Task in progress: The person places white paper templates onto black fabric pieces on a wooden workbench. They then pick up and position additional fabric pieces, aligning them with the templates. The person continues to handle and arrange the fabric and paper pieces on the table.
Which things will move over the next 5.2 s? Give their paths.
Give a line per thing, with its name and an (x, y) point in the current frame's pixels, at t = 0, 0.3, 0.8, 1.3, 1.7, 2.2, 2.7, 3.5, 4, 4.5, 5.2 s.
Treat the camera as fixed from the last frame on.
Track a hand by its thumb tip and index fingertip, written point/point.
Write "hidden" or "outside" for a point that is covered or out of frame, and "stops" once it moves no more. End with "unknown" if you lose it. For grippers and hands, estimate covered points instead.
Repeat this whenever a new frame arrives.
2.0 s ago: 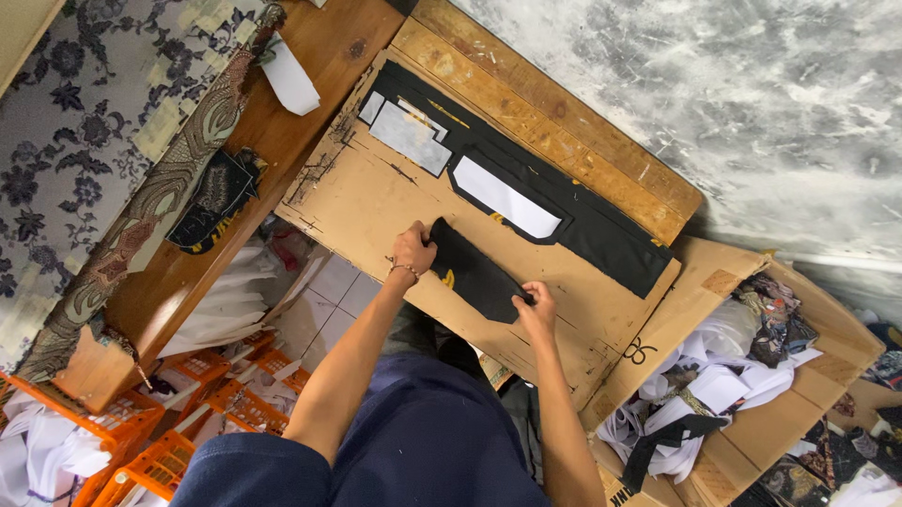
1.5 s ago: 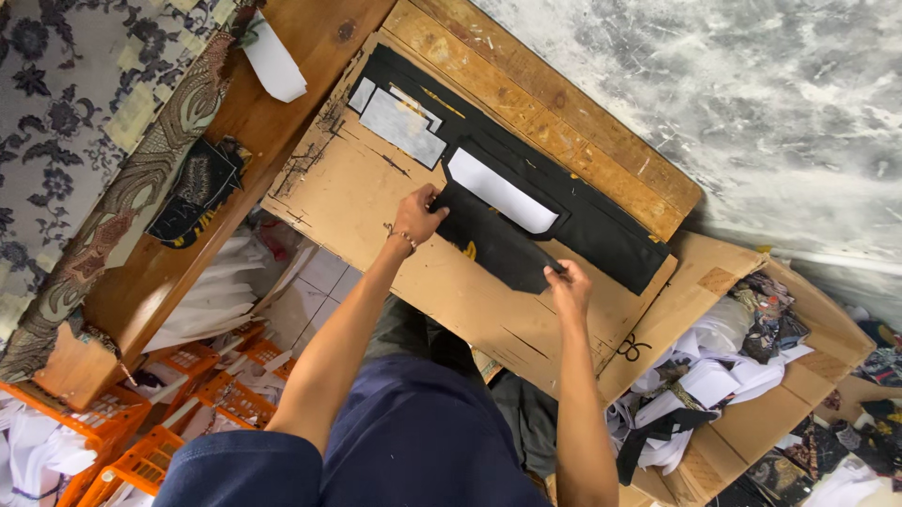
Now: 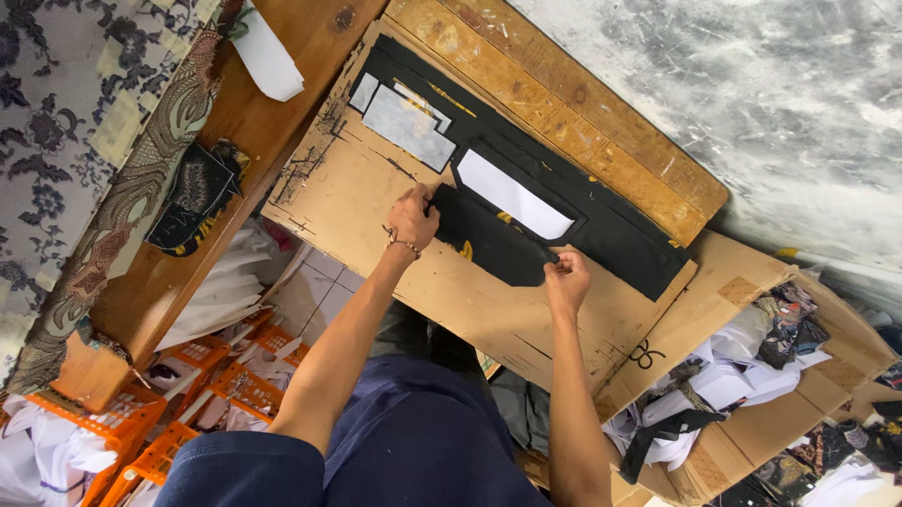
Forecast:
black fabric cuff piece: (493, 239) (493, 241) (495, 235) (406, 189) (403, 181) (408, 175) (410, 162) stops
long white paper template: (266, 56) (266, 56) (266, 56) (266, 56) (266, 56) (266, 56) (266, 56) (266, 56) (236, 49) (226, 61) (232, 86)
left hand: (432, 208)/(428, 197) (434, 206)/(428, 201) (431, 198)/(426, 197) (324, 147)/(318, 148) (306, 124)/(301, 124) (296, 109)/(283, 114) (270, 62)/(248, 66) (260, 72)/(233, 76) (250, 56)/(224, 58) (244, 82)/(217, 78) (243, 103)/(243, 116)
right hand: (548, 264)/(557, 257) (551, 265)/(558, 259) (550, 261)/(558, 256) (460, 207)/(468, 201) (442, 186)/(449, 181) (440, 179)/(450, 171) (340, 145)/(344, 133) (336, 166)/(337, 156) (335, 170)/(337, 161) (329, 176)/(333, 167) (277, 148)/(283, 147)

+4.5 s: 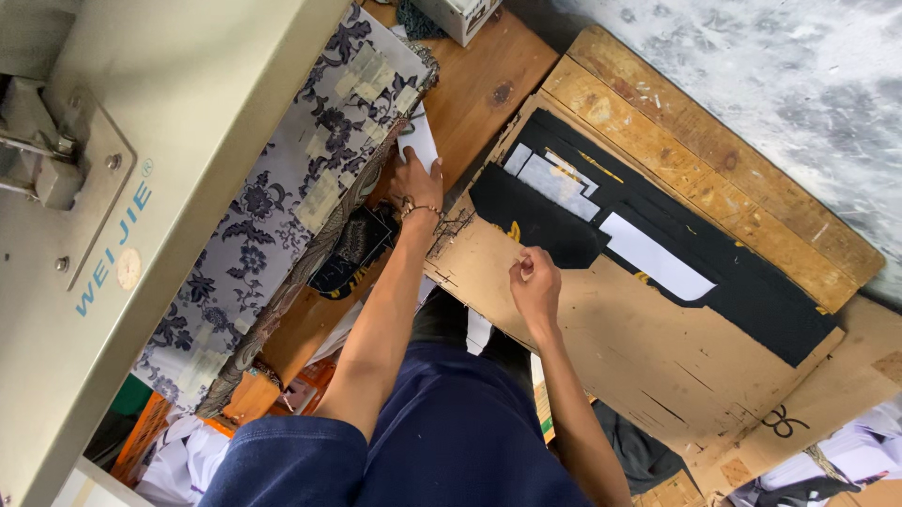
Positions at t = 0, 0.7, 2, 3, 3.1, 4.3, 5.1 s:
long white paper template: (419, 138) (419, 158) (444, 206) (539, 224) (540, 224) (540, 224) (542, 211)
left hand: (436, 161)/(409, 154) (429, 178)/(424, 188) (426, 165)/(404, 136) (494, 194)/(489, 186) (494, 193)/(490, 186) (490, 193)/(487, 186) (388, 257)/(366, 255)
right hand: (516, 263)/(522, 256) (461, 226)/(462, 222) (467, 245)/(460, 248) (588, 255)/(599, 255) (588, 254)/(600, 255) (592, 255)/(604, 255) (563, 276)/(569, 272)

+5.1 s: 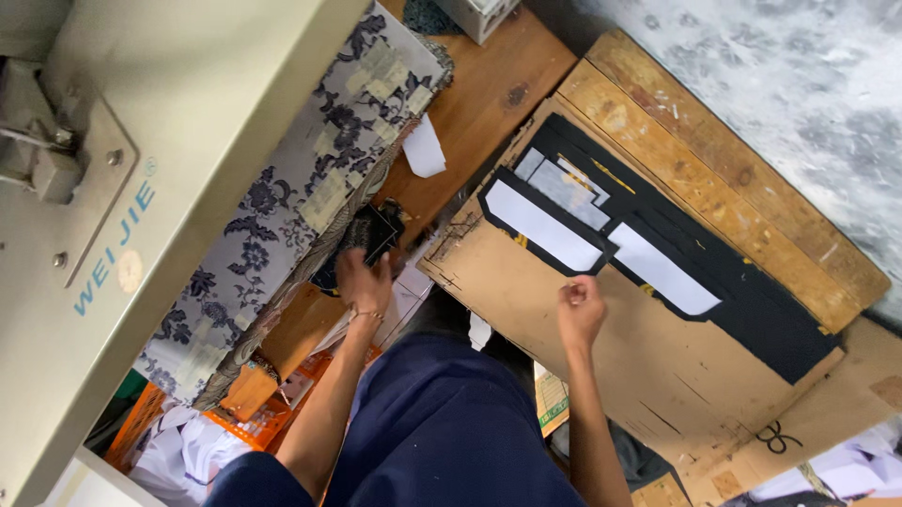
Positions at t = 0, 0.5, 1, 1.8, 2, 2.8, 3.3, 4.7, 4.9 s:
black fabric strip with yellow flowers: (366, 235) (366, 235) (357, 231) (392, 206) (409, 189) (471, 258) (580, 316) (607, 336) (588, 329)
plain black fabric strip: hidden hidden hidden hidden hidden hidden hidden (748, 464) (720, 459)
left hand: (387, 252)/(365, 249) (360, 264)/(327, 249) (354, 267)/(327, 246) (340, 266)/(321, 247) (335, 266)/(312, 246) (433, 270)/(460, 269) (587, 377)/(612, 358) (599, 357)/(596, 345) (586, 337)/(576, 325)
right hand: (563, 284)/(570, 281) (361, 238)/(372, 222) (347, 223)/(357, 195) (380, 213)/(386, 199) (389, 203)/(399, 194) (459, 322)/(465, 298) (590, 417)/(612, 394) (812, 491)/(804, 495) (794, 482)/(787, 486)

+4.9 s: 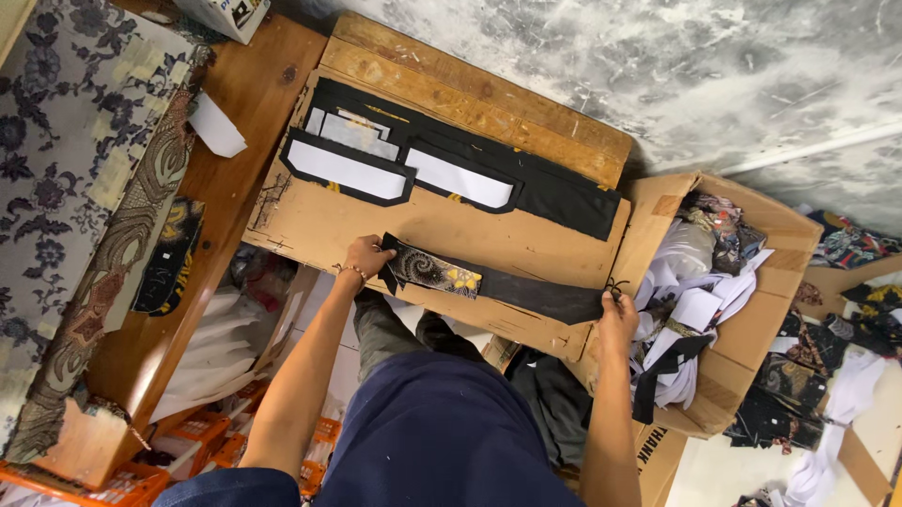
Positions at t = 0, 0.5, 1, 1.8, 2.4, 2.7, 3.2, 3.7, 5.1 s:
black fabric strip with yellow flowers: (433, 270) (424, 269) (423, 274) (420, 265) (417, 265) (413, 267) (425, 267) (474, 273) (499, 280)
plain black fabric strip: (519, 290) (484, 279) stops
left hand: (393, 253)/(384, 249) (373, 250)/(372, 247) (380, 257)/(383, 262) (384, 261)/(390, 267) (397, 260)/(395, 269) (393, 258)/(401, 266) (399, 257)/(391, 270) (351, 239)/(349, 245) (395, 278)/(392, 271)
right hand: (605, 293)/(604, 301) (528, 299)/(539, 287) (379, 271)/(400, 249) (393, 263)/(403, 253) (395, 265)/(404, 260) (399, 263)/(406, 261) (439, 260)/(441, 266) (578, 277)/(573, 284) (592, 276)/(598, 269)

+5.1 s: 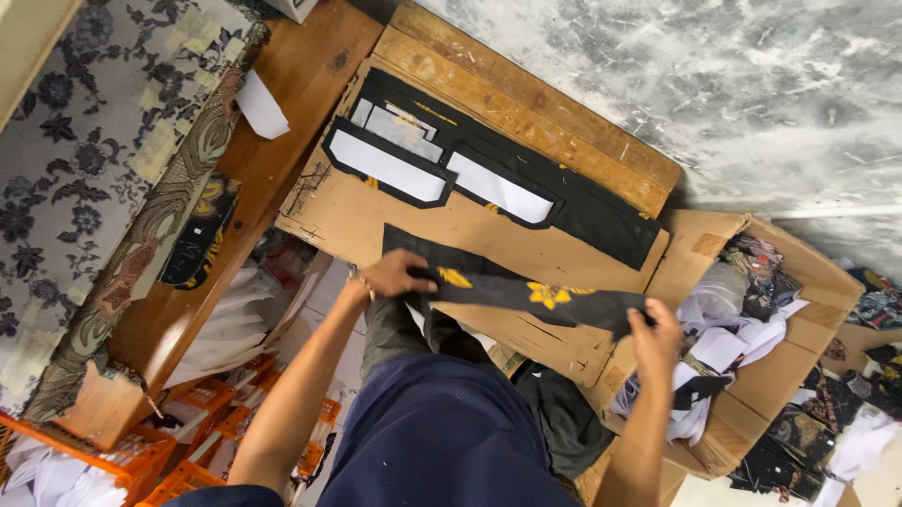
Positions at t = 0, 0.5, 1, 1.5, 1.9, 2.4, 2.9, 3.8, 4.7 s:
black fabric strip with yellow flowers: (527, 293) (523, 243) (518, 236) (522, 236) (511, 230) stops
plain black fabric strip: (486, 269) (486, 269) (486, 269) (486, 269) (482, 267) (479, 289) (433, 278) stops
left hand: (433, 287)/(428, 278) (440, 199)/(432, 194) (439, 192)/(434, 188) (438, 194)/(429, 190) (415, 249)/(389, 222) (400, 257)/(395, 248) (321, 222)/(310, 208) (253, 194)/(245, 196) outside
right hand: (632, 310)/(639, 303) (603, 278)/(609, 275) (598, 270)/(604, 267) (604, 275)/(624, 265) (542, 299)/(556, 285) (544, 312)/(555, 311) (442, 173)/(443, 156) outside outside

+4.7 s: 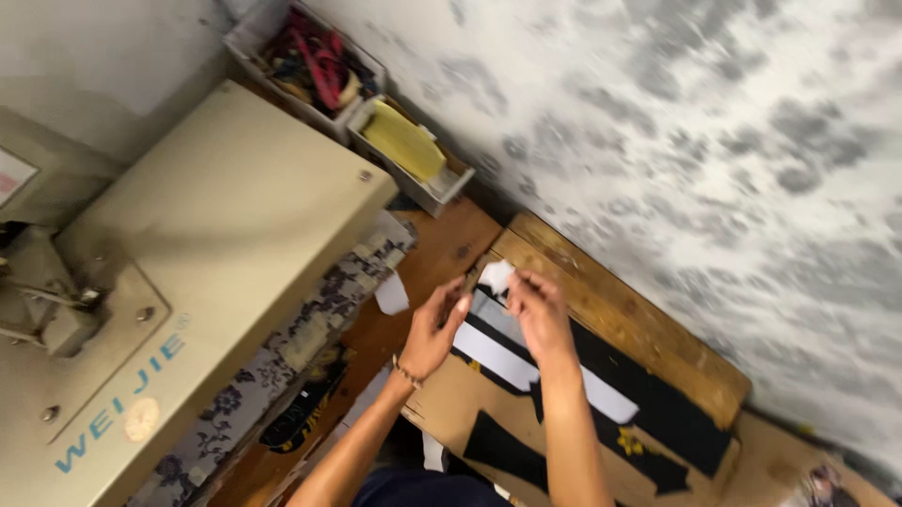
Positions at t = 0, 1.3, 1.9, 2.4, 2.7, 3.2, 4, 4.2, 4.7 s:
small white paper piece: (496, 276) outside outside outside outside outside outside outside outside
left hand: (466, 308)/(463, 290) outside outside outside outside outside stops
right hand: (514, 277)/(508, 276) outside outside outside outside outside outside outside outside

